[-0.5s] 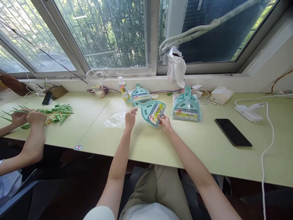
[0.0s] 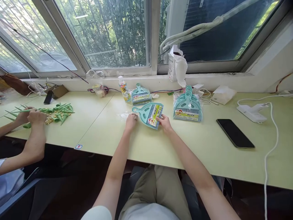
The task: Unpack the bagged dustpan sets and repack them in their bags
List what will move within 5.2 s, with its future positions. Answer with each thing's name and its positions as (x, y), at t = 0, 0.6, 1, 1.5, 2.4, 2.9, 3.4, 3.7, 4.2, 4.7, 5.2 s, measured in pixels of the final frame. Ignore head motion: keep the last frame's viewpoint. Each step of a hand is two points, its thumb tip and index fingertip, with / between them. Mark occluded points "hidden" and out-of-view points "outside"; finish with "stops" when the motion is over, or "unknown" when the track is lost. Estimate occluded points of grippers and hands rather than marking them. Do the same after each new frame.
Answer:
teal dustpan and brush set with label: (150, 114) (151, 117) (152, 114) (150, 115) (153, 114) (151, 113) (152, 110) (154, 109) stops
clear plastic bag: (124, 116) (126, 114) (135, 109) (129, 111) (131, 111) (137, 104) (137, 100) (141, 102) (149, 103) (154, 105) (153, 105)
left hand: (136, 119)/(138, 116) (133, 114)/(134, 110) (140, 114)/(142, 110) (140, 113)/(141, 109) (142, 119)/(143, 110) (143, 115)/(146, 108) (136, 109)/(130, 106) (147, 113)/(148, 110) (150, 114)/(152, 111) (156, 118)/(155, 114) (153, 117)/(149, 112)

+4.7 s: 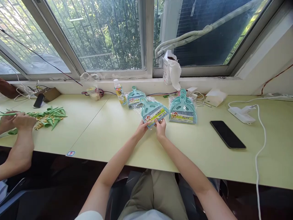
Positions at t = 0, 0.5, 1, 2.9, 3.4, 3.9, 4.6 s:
teal dustpan and brush set with label: (153, 112) (151, 113) (152, 114) (137, 120) (127, 132) (147, 113) (142, 114)
clear plastic bag: (149, 108) (149, 109) (151, 111) (137, 123) (127, 134) (147, 115) (143, 116)
left hand: (152, 122)/(151, 118) (149, 121)/(145, 116) (151, 123)/(147, 116) unknown
right hand: (155, 118)/(158, 117) (154, 119)/(156, 117) (164, 113)/(163, 115) (146, 123)/(145, 120) (139, 132)/(137, 127) (153, 118)/(155, 115) (162, 119)/(156, 113)

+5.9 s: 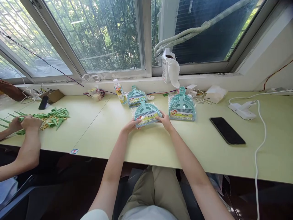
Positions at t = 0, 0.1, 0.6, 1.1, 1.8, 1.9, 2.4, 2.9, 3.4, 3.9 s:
teal dustpan and brush set with label: (147, 114) (147, 113) (147, 111) (183, 119) (181, 106) (181, 105) (181, 99) stops
clear plastic bag: (147, 115) (147, 114) (147, 112) (183, 120) (181, 107) (181, 106) (181, 100) stops
left hand: (142, 120)/(144, 119) (139, 116)/(144, 118) (143, 117)/(142, 116) (174, 128)/(173, 128) (172, 114)/(165, 105) (172, 113)/(166, 104) (172, 107)/(167, 100) (173, 107)/(168, 100) (181, 119)/(184, 115) (174, 116)/(177, 110)
right hand: (155, 117)/(156, 110) (156, 116)/(155, 112) (156, 116)/(156, 115) (193, 128)/(193, 128) (191, 115)/(197, 109) (190, 114)/(195, 108) (189, 108)/(193, 103) (189, 107)/(192, 103) (190, 109)/(196, 103) (192, 114)/(189, 109)

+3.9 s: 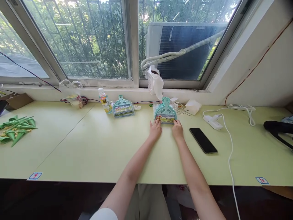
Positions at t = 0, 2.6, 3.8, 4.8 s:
teal dustpan and brush set with label: (165, 113) (166, 125) stops
clear plastic bag: (165, 114) (166, 126) stops
teal dustpan: (123, 106) (134, 128) stops
small teal brush: (123, 107) (134, 127) (133, 125) (134, 127)
yellow paper label: (124, 111) (135, 133) (138, 130) (140, 130)
clear plastic bag: (123, 108) (134, 129) (133, 126) (99, 125)
left hand: (160, 128)/(162, 121) (123, 127)/(125, 128) (125, 131)/(128, 128) (84, 129)/(84, 128)
right hand: (176, 125)/(173, 120) (132, 137)/(125, 134) (140, 129)/(142, 127) (141, 129)/(143, 126)

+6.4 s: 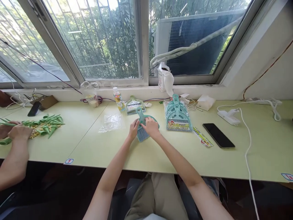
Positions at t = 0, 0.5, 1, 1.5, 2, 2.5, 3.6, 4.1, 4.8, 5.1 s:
teal dustpan: (147, 125) (136, 123) (138, 135) (138, 135) (139, 135) (144, 136) (152, 134) (146, 127) (143, 123) (142, 121)
small teal brush: (143, 128) (146, 124) (163, 146) (166, 144) (165, 144) (156, 140) (149, 138) (146, 129) (144, 124) (143, 122)
yellow paper label: (202, 137) (202, 137) (202, 137) (202, 137) (202, 137) (202, 137) (202, 137) (202, 137) (205, 139) (186, 120)
left hand: (139, 120)/(141, 118) (129, 117)/(132, 119) (134, 127)/(134, 128) (127, 119)/(129, 120) (134, 125)/(134, 127) (139, 128)/(137, 131) (139, 127)/(142, 122) (140, 125)/(141, 123) (141, 125)/(140, 120) (140, 125)/(137, 117)
right hand: (141, 123)/(144, 121) (144, 116)/(142, 120) (161, 137)/(165, 138) (169, 129)/(171, 134) (162, 138)/(165, 136) (153, 131)/(154, 130) (147, 131)/(149, 129) (162, 116)/(161, 117) (202, 133)/(203, 130) (188, 121)/(188, 120)

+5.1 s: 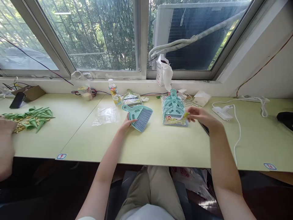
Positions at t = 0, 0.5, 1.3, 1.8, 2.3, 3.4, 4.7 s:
teal dustpan: (139, 116) (138, 118) (138, 116) (140, 116) (138, 117) (140, 114) (144, 113)
small teal brush: (140, 117) (138, 118) (138, 115) (141, 116) (138, 117) (141, 114) (145, 112)
yellow paper label: (185, 115) (142, 122) (143, 118) (145, 118) (143, 118) (146, 116) (149, 115)
clear plastic bag: (106, 116) (106, 116) (106, 116) (105, 115) (109, 108) (126, 106) (136, 105)
left hand: (137, 120)/(133, 112) (138, 122)/(134, 114) (138, 120)/(133, 113) (114, 117)/(112, 114) (118, 114)/(118, 113) (123, 110)/(122, 109) (140, 117)/(142, 116)
right hand: (186, 116)/(185, 115) (147, 115)/(147, 114) (144, 119)/(145, 117) (145, 119)/(147, 117) (143, 120)/(145, 117) (145, 118)/(146, 116) (147, 116)/(149, 115)

